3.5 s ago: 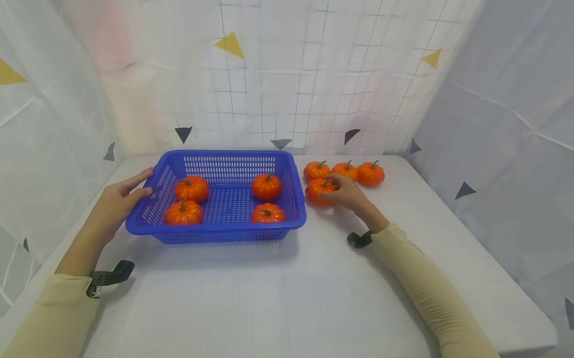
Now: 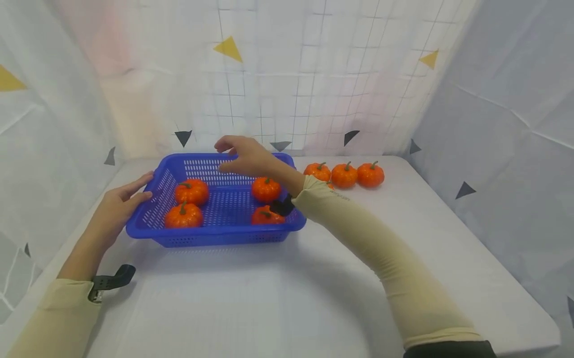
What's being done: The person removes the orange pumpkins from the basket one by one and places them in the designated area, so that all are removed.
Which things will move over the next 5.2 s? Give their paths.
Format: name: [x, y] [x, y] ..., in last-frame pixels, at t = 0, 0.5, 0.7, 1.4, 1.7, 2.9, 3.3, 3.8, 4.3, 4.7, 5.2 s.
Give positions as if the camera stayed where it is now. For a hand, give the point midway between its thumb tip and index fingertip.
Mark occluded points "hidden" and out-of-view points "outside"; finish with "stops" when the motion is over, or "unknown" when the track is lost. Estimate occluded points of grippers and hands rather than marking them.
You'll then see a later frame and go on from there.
small orange pumpkin: [192, 193] [192, 193] [192, 193] [192, 193] [192, 193] [192, 195] [195, 195] [198, 189] [199, 186] [199, 182] [202, 177]
right hand: [222, 160] [213, 167] [208, 171] [200, 179] [198, 180] [195, 196] [196, 195] [200, 187] [202, 182] [203, 180] [205, 174]

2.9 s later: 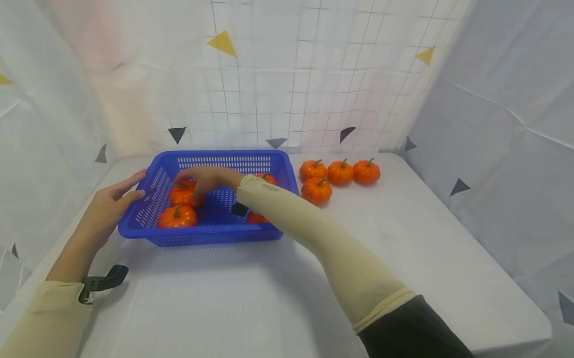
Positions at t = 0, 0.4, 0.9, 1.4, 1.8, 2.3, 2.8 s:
small orange pumpkin: [187, 194] [190, 194] [192, 188] [194, 184] [194, 181] [196, 175] [202, 167]
right hand: [189, 195] [191, 193] [194, 185] [196, 180] [197, 178] [199, 173] [205, 163]

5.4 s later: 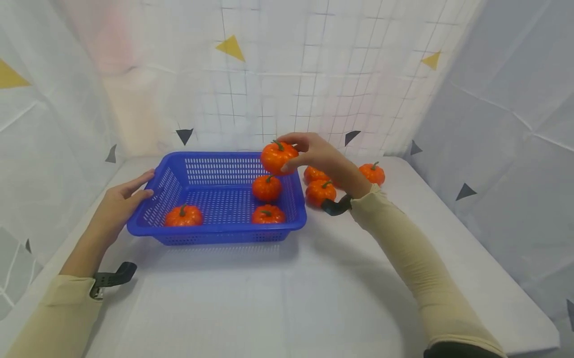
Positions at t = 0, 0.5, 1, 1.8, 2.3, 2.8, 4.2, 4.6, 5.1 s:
small orange pumpkin: [280, 158] [292, 159] [307, 159] [327, 168] [336, 171] [344, 175] [351, 189] [352, 193] [352, 194]
right hand: [283, 155] [295, 158] [311, 158] [332, 166] [341, 169] [352, 173] [358, 186] [357, 189] [357, 191]

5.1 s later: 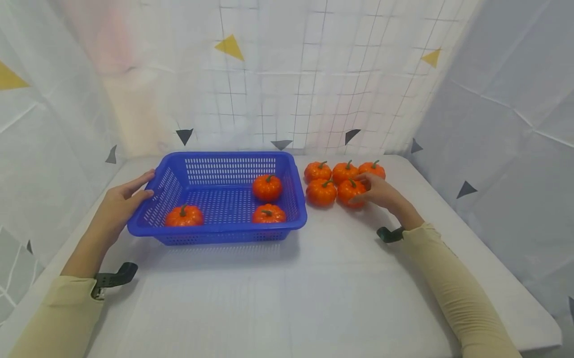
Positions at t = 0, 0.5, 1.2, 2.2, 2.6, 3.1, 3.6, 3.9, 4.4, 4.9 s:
right hand: [358, 190] [358, 189] [357, 175] [307, 164] [283, 167] [261, 162] [259, 169] [263, 175] [265, 181] [266, 192]

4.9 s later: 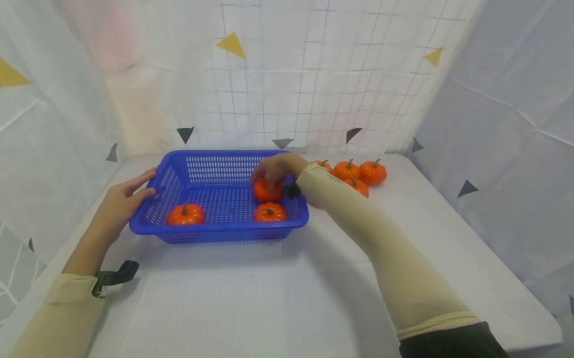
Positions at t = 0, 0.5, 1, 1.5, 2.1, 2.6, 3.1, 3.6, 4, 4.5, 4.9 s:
small orange pumpkin: [267, 188] [254, 190] [246, 182] [245, 175] [248, 166] [258, 163] [273, 159] [289, 160] [301, 163] [315, 159] [332, 159]
right hand: [267, 191] [250, 192] [245, 181] [244, 174] [249, 164] [259, 161] [274, 157] [290, 158] [300, 161] [316, 158] [333, 155]

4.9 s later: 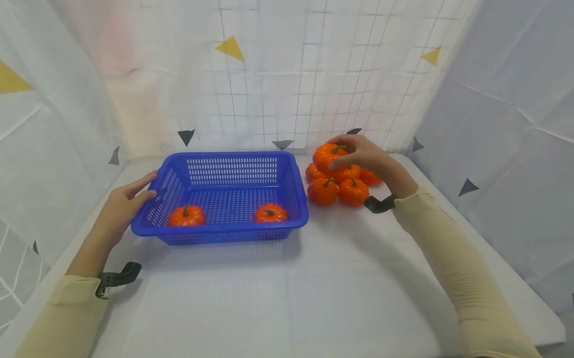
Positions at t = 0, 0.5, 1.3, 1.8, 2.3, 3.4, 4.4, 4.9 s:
small orange pumpkin: [331, 159] [347, 160] [370, 167] [377, 169] [386, 174] [387, 188] [384, 192] [383, 193]
right hand: [332, 156] [350, 155] [372, 161] [380, 165] [387, 168] [390, 183] [387, 188] [387, 188]

